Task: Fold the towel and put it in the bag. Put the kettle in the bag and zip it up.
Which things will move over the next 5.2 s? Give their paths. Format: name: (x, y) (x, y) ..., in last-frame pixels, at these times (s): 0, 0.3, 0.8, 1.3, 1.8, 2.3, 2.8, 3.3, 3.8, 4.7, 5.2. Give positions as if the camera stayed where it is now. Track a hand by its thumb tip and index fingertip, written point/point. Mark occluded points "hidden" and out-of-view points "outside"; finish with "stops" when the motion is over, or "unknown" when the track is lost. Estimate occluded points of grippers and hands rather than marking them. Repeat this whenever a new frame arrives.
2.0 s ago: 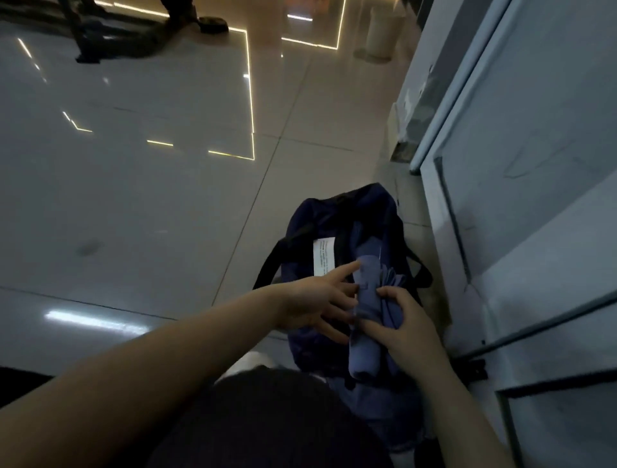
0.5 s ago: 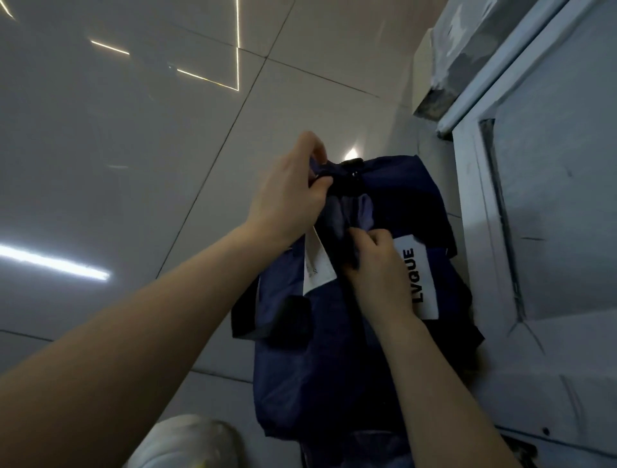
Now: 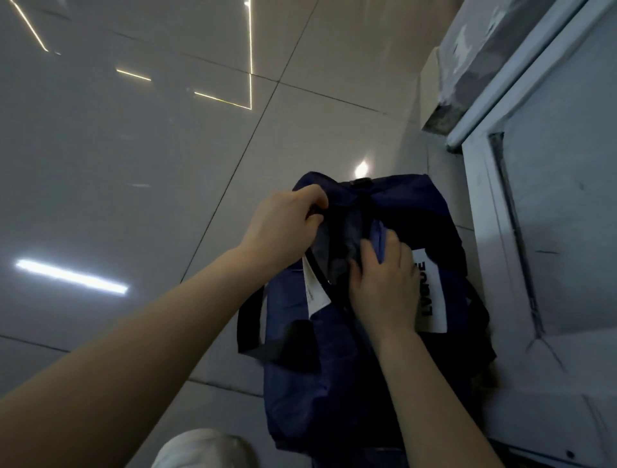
navy duffel bag: (359, 318) (357, 322) (367, 320) (365, 299) (363, 303) (359, 305) (355, 305) (330, 286) (322, 290) (334, 352) (334, 352)
folded blue towel: (374, 241) (374, 254) (385, 268) (398, 263) (401, 260) (382, 260) (354, 248) stops
left hand: (318, 209)/(325, 202) (319, 214)/(325, 204) (370, 282)/(384, 243) (388, 284)/(396, 231) (396, 279)/(392, 230) (386, 275)/(388, 244) (395, 329)/(393, 290) (339, 314)/(354, 283) (355, 308)/(360, 277) unknown
right hand: (356, 264)/(364, 247) (347, 288)/(347, 255) (426, 258)/(431, 218) (444, 207)/(429, 190) (448, 215)/(430, 203) (442, 225)/(428, 201) (440, 307)/(440, 305) (410, 308)/(397, 310) (395, 308)/(398, 301) unknown

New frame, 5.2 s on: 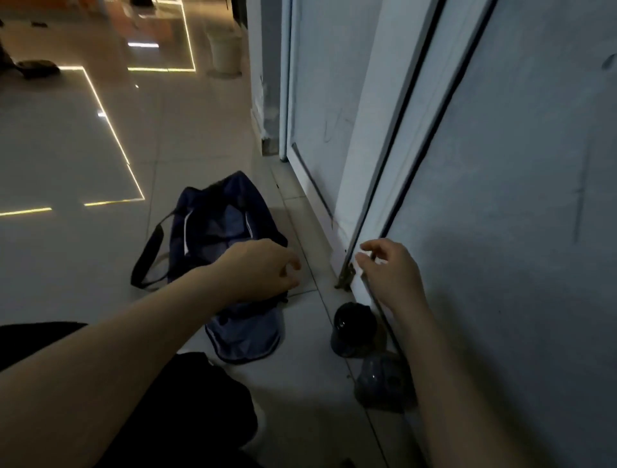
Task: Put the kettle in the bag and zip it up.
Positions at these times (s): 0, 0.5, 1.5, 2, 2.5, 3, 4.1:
black shaker bottle: (353, 330) (348, 323) (246, 302) (238, 311) (252, 325) (292, 302) (305, 307)
left hand: (302, 278)/(304, 267) (302, 311)/(304, 299) (245, 340)/(253, 265) (229, 341)/(231, 267) (234, 341)/(259, 277) (229, 296)/(247, 283) (243, 299)/(265, 273)
right hand: (358, 252)/(360, 246) (333, 333)/(359, 301) (274, 272)/(278, 251) (271, 268)/(244, 280) (253, 299)/(270, 300) (278, 302)/(303, 278) (287, 314)/(319, 283)

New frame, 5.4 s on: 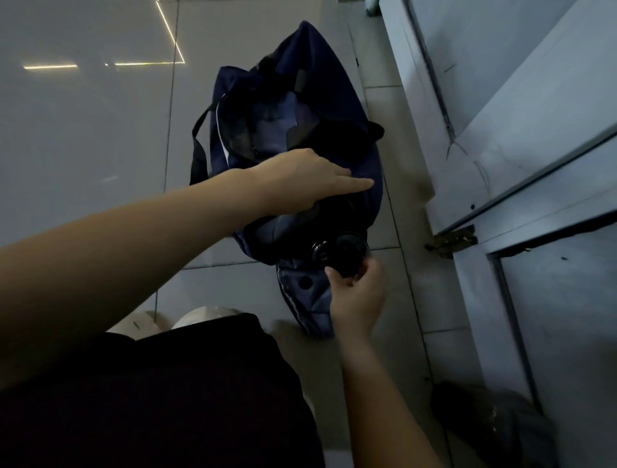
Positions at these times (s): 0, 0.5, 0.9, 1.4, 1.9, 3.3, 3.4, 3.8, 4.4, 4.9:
navy duffel bag: (294, 145) (300, 150) (305, 162) (292, 188) stops
shaker bottle with gray lid: (487, 423) (487, 423) (487, 423) (487, 423) (483, 408) (408, 456) (400, 458) (407, 434) (408, 463) (352, 400)
left hand: (312, 180)/(376, 168) (336, 204)/(387, 195) (336, 257)/(376, 206) (510, 295)/(533, 278) outside outside outside outside unknown
right hand: (327, 267)/(356, 257) (346, 246)/(353, 244) (372, 287)/(384, 281) (472, 376)/(507, 352) (467, 443)/(561, 421) unknown

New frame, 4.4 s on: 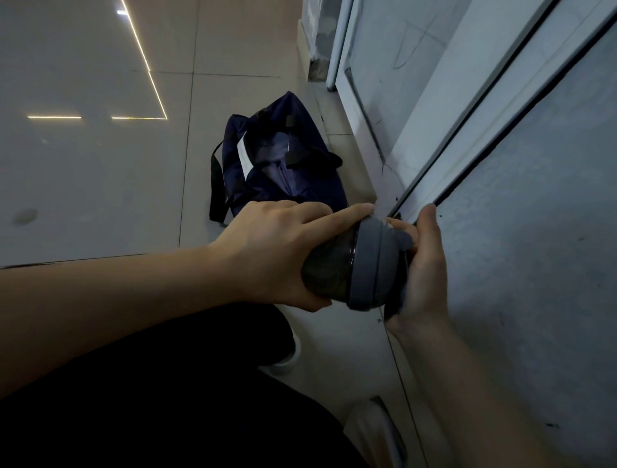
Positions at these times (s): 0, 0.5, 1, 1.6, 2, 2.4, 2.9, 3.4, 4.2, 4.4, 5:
navy duffel bag: (282, 162) (282, 162) (282, 162) (294, 169) (293, 169) (290, 160) (291, 168) (286, 167) (275, 166) (267, 176) (267, 186)
shaker bottle with gray lid: (349, 262) (325, 276) (318, 281) (300, 263) (300, 264) (290, 247) (298, 238) (294, 241) hidden hidden hidden
left hand: (333, 295)/(364, 199) (314, 305)/(345, 225) (275, 240)/(290, 206) (270, 231)/(298, 213) (257, 223)/(296, 215) (259, 206)/(299, 201) (274, 204)/(303, 187) (270, 205)/(298, 190) (288, 216)/(307, 203) (260, 232)/(290, 213) (259, 227)/(271, 216)
right hand: (424, 212)/(363, 224) (379, 231)/(332, 250) (332, 268)/(349, 270) (288, 260)/(320, 238) (289, 272)/(323, 248) (278, 250)/(310, 225) (279, 233)/(312, 230) (277, 235)/(311, 229) (277, 231)/(283, 232) (281, 238)/(287, 238) (305, 244)/(309, 242)

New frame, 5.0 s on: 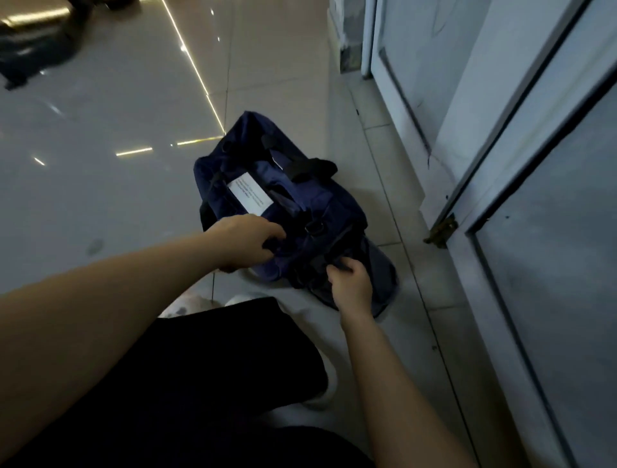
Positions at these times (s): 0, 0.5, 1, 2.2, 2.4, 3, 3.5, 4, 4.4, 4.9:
navy duffel bag: (281, 201) (264, 200) (268, 200) (95, 261) (89, 279) (101, 284) (102, 282) (99, 276) (99, 278) (89, 277)
left hand: (272, 250)/(287, 234) (233, 174)/(248, 165) (213, 150)/(205, 138) (15, 331)/(5, 340) outside (135, 260)/(136, 251) (108, 257)/(112, 257) (20, 334)/(3, 321) (14, 334)/outside outside
right hand: (330, 263)/(337, 258) (293, 191)/(317, 174) (308, 202)/(333, 182) (137, 168)/(147, 180) (129, 186)/(142, 189) (154, 220)/(153, 194) (153, 218)/(151, 200) (161, 194)/(161, 200) (162, 198)/(168, 198) (162, 199)/(162, 201)

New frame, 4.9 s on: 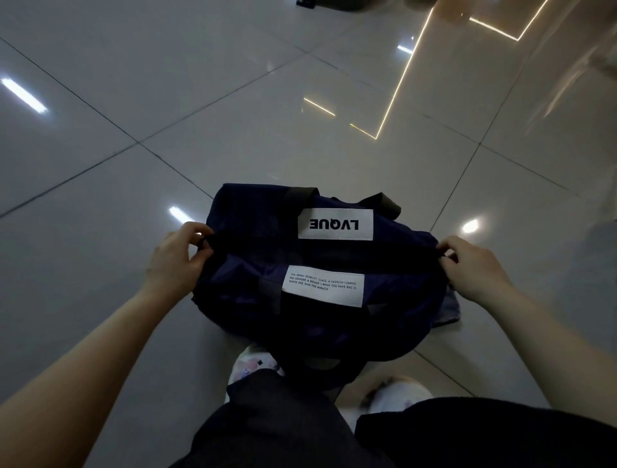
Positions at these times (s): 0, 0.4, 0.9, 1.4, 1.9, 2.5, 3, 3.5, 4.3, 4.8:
navy duffel bag: (320, 270) (315, 269) (318, 273) (319, 271) (313, 265) (315, 269) (319, 273) (327, 269) (310, 265) (304, 267)
left hand: (209, 249)/(210, 234) (171, 230)/(169, 220) (231, 271)/(191, 250) (208, 290)/(194, 259) (205, 227)/(206, 219) (200, 226)/(205, 225) (233, 229)/(232, 229) (286, 236)/(282, 224) (382, 247)/(376, 235) (372, 247)/(364, 248)
right hand: (437, 254)/(432, 253) (439, 248)/(430, 246) (325, 272)/(325, 258) (200, 254)/(210, 241) (215, 226)/(212, 222) (244, 218)/(242, 211) (259, 216)/(251, 210) (283, 222)/(284, 218) (419, 238)/(427, 232) (448, 237)/(452, 240)

